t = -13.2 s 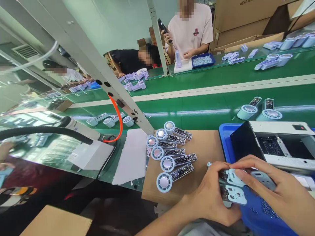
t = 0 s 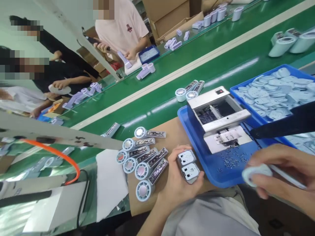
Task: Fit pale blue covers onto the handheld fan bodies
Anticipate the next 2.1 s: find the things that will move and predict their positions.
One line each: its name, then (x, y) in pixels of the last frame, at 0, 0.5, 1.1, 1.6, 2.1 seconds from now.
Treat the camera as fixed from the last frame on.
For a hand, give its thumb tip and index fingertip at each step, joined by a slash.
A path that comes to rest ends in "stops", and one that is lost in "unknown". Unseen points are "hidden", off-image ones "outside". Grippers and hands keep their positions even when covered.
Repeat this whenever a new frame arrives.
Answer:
pair of pale blue fan bodies: (188, 166) (195, 175) (196, 165) (192, 164) (190, 165)
pale blue fan cover: (256, 174) (191, 165) (192, 156) stops
pale blue fan cover: (287, 176) (206, 160) (209, 156) (199, 167) (194, 173)
left hand: (201, 174)/(186, 152) (206, 182)/(182, 159) (216, 177)/(191, 159) (226, 198)/(190, 158) (221, 199)/(190, 159)
right hand: (234, 171)/(238, 163) (182, 161)/(197, 158) (206, 154)/(202, 143) (190, 151)/(198, 152) (196, 169)/(195, 168)

